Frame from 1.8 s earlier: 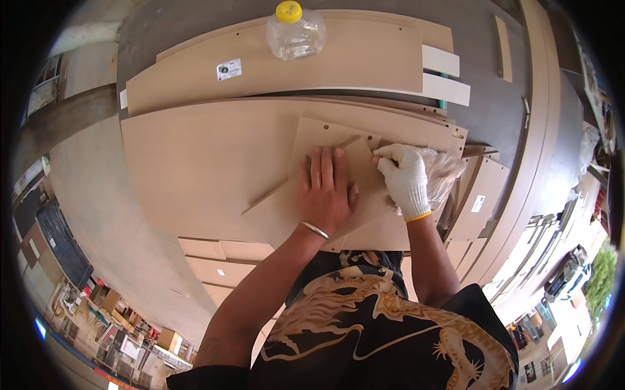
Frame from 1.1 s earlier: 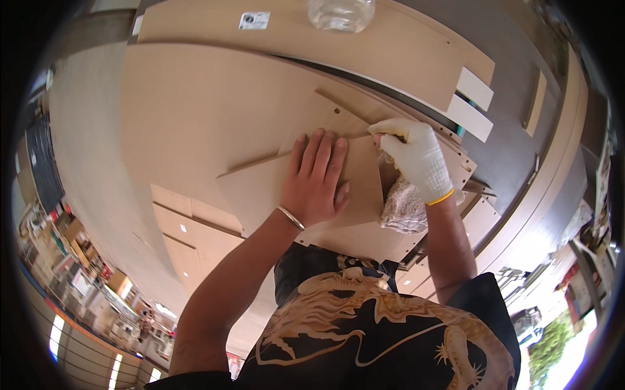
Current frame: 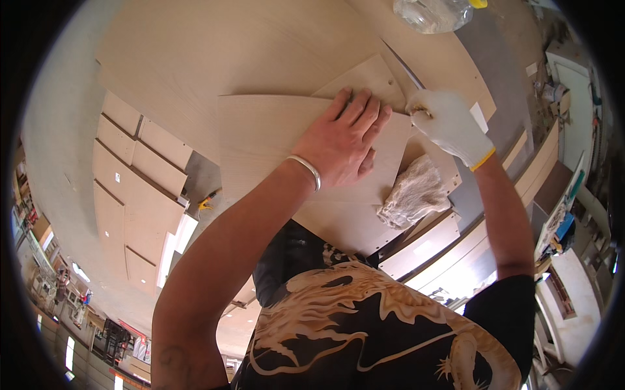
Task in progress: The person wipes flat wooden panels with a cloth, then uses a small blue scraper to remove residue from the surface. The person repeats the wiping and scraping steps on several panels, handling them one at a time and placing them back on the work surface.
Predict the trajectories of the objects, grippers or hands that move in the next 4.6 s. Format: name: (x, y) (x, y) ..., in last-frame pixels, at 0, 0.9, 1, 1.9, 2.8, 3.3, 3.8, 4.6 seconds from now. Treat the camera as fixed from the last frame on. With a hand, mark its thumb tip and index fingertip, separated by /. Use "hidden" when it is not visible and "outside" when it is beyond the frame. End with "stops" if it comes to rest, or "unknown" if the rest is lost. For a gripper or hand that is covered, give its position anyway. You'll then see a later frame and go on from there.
small wooden panel: (298, 156) (303, 154) (303, 155) (310, 146) (273, 159) (155, 215) (151, 237) (146, 244)
left hand: (368, 148)/(384, 110) (369, 148)/(384, 110) (369, 149)/(384, 110) (363, 137)/(380, 97) (247, 170)/(248, 154) (170, 228)/(170, 228) (161, 230)/(155, 234) (159, 238)/(153, 241)
right hand: (415, 114)/(413, 109) (414, 114)/(410, 116) (414, 114)/(410, 117) (418, 97)/(414, 96) (388, 128)/(390, 100) (184, 222)/(183, 209) (197, 212)/(202, 200) (213, 209)/(218, 201)

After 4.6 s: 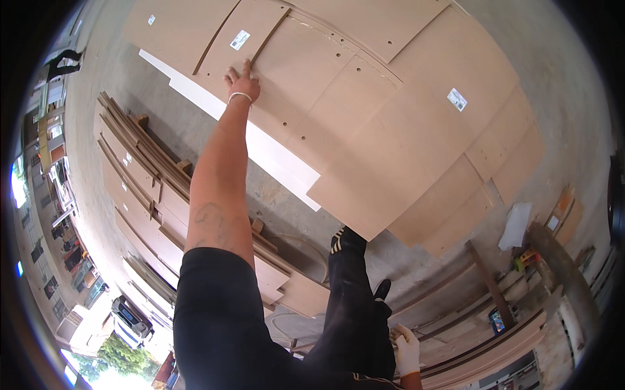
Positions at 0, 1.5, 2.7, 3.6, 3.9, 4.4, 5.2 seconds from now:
small wooden panel: outside outside outside outside outside (434, 389) outside
whitish wiping cloth: outside outside outside outside (446, 387) outside outside
left hand: (256, 78)/(248, 59) (446, 331)/(445, 329) (416, 380)/(422, 381) (444, 379)/(448, 371) (435, 381)/(446, 378) (442, 375)/(446, 373) (415, 372)/(421, 376)
right hand: (398, 336)/(397, 326) outside (445, 380)/(449, 379) outside/(441, 387) (447, 377)/(451, 373) (425, 387)/(432, 386) outside

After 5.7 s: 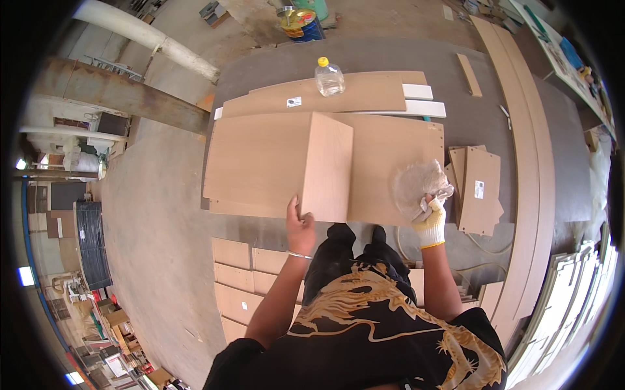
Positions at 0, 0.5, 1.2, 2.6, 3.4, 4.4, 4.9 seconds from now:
small wooden panel: (327, 168) (328, 170) (338, 176) (325, 177) (324, 175) (335, 180) (332, 180)
whitish wiping cloth: (422, 190) (336, 187) (301, 159) (313, 200) (402, 181) stops
small blue scraper: (426, 119) (426, 119) (426, 119) (426, 119) (426, 119) (449, 126) (458, 128)
left hand: (315, 217)/(307, 196) (329, 207)/(311, 187) (333, 213)/(323, 196) (350, 158)/(322, 131) (336, 144)/(307, 131) (341, 176)/(341, 156) (338, 177)/(339, 155)
right hand: (428, 198)/(432, 188) (336, 198)/(331, 181) (304, 170)/(298, 163) (302, 216)/(295, 201) (384, 195)/(389, 180) (437, 123)/(444, 123) (462, 118)/(469, 122)

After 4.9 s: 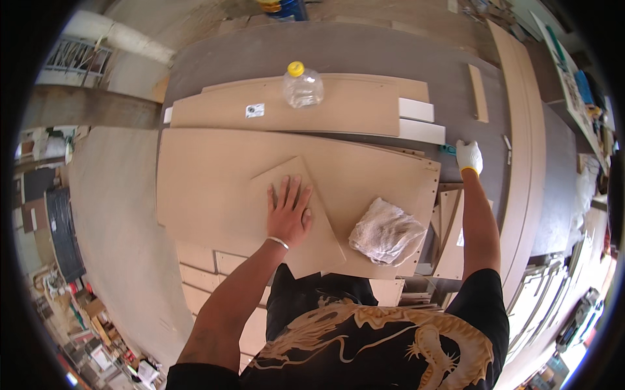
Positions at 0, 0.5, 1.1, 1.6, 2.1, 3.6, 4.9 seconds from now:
small blue scraper: (450, 149) (487, 139) (334, 216) (333, 194) (332, 191) (327, 190) (335, 184)
left hand: (305, 212)/(308, 186) (310, 210)/(316, 184) (289, 193)/(274, 173) (290, 197)/(277, 175) stops
right hand: (459, 141)/(464, 144) (479, 152)/(488, 145) (334, 244)/(338, 218) (331, 221)/(335, 195) (329, 218)/(332, 193) (329, 220)/(328, 196) (342, 200)/(341, 179)

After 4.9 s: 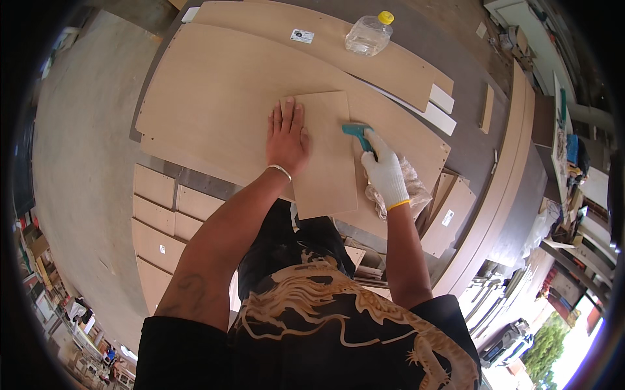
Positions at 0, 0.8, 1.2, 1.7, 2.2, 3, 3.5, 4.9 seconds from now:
small wooden panel: hidden (325, 152) (325, 153) (324, 153) (324, 153) (325, 154) (318, 151) (311, 151)
small blue scraper: (358, 133) (355, 140) (351, 142) (351, 130) (359, 129) (357, 144) (440, 181) (408, 180)
right hand: (370, 148)/(370, 129) (373, 145)/(362, 142) (370, 142)/(357, 136) (372, 141)/(359, 133) (379, 132)/(367, 128) (379, 143)/(366, 136) (442, 199)/(441, 178) (403, 207)/(415, 186)

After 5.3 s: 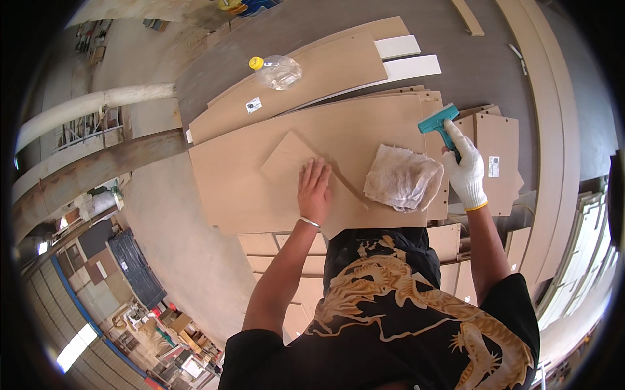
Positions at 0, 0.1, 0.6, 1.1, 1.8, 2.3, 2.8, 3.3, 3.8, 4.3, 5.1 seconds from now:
small wooden panel: (314, 183) (312, 184) (311, 216) (261, 226) (221, 262) (211, 271) (210, 266) (213, 264) stops
small blue scraper: (439, 121) (430, 123) (350, 176) (309, 252) (252, 296) (215, 291) (221, 287) (221, 290) (230, 287) (231, 290) (229, 273)
left hand: (322, 185)/(323, 164) (317, 185)/(303, 169) (307, 223)/(300, 228) (247, 242)/(265, 231) (227, 290)/(228, 276) (220, 293)/(215, 282) (219, 288)/(215, 280) stops
right hand: (450, 152)/(447, 122) (440, 153)/(439, 121) (371, 192)/(353, 165) (335, 269)/(307, 245) (293, 310)/(253, 300) (254, 305)/(212, 292) (257, 301)/(219, 286) (258, 302)/(220, 290) (267, 299)/(230, 284) (268, 302)/(228, 289) (266, 289)/(230, 272)

